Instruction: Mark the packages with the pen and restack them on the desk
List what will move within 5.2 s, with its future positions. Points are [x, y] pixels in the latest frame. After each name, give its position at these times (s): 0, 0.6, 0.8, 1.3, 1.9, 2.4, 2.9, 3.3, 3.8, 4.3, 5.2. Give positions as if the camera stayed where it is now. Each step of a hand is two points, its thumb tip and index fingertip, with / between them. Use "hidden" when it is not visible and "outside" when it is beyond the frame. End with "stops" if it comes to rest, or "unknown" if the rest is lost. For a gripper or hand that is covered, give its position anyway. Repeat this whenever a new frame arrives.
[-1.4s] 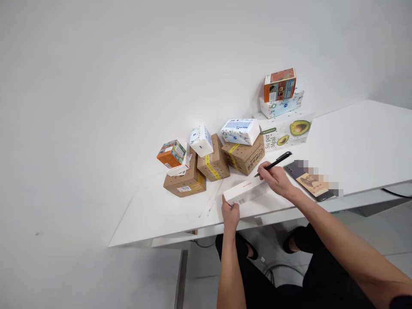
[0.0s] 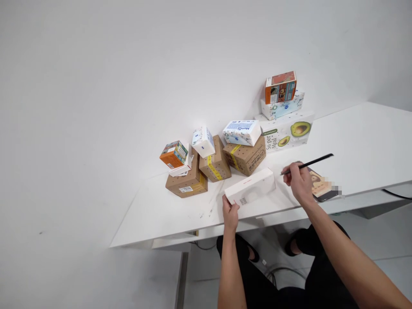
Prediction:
white power bank box: [250, 186] [255, 203] [254, 204] [244, 193] [250, 188] [249, 187] [247, 190] [243, 193] [243, 192] [248, 188] [242, 196]
black pen: [308, 164] [276, 179] stops
smartphone in a clear case: [316, 183] [316, 183] [316, 183] [316, 183] [308, 177] [309, 204] [271, 213] [262, 203] [264, 202] [301, 187] [317, 188]
left hand: [237, 205]/[232, 193] [227, 200]/[227, 193] [227, 199]/[228, 193] [222, 201]/[216, 192] [237, 206]/[230, 193] [235, 202]/[231, 191] [234, 203]/[231, 192] [235, 203]/[231, 192] [234, 204]/[230, 192] [235, 204]/[231, 192] [226, 205]/[224, 203]
right hand: [289, 164]/[286, 171] [277, 182]/[278, 181] [277, 181]/[279, 180] [294, 181]/[297, 175] [300, 182]/[309, 170] [324, 193]/[293, 189] [281, 200]/[259, 202] [271, 192]/[251, 194] [270, 191]/[251, 190] [297, 180]/[293, 174] [268, 203]/[261, 187]

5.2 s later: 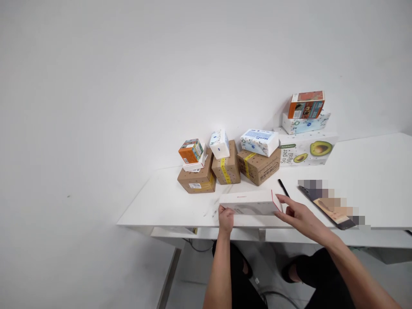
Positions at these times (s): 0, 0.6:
white power bank box: [250, 203] [277, 154]
left hand: [232, 209]/[230, 207] [234, 206]/[232, 196]
right hand: [276, 214]/[271, 198] [296, 176]/[301, 157]

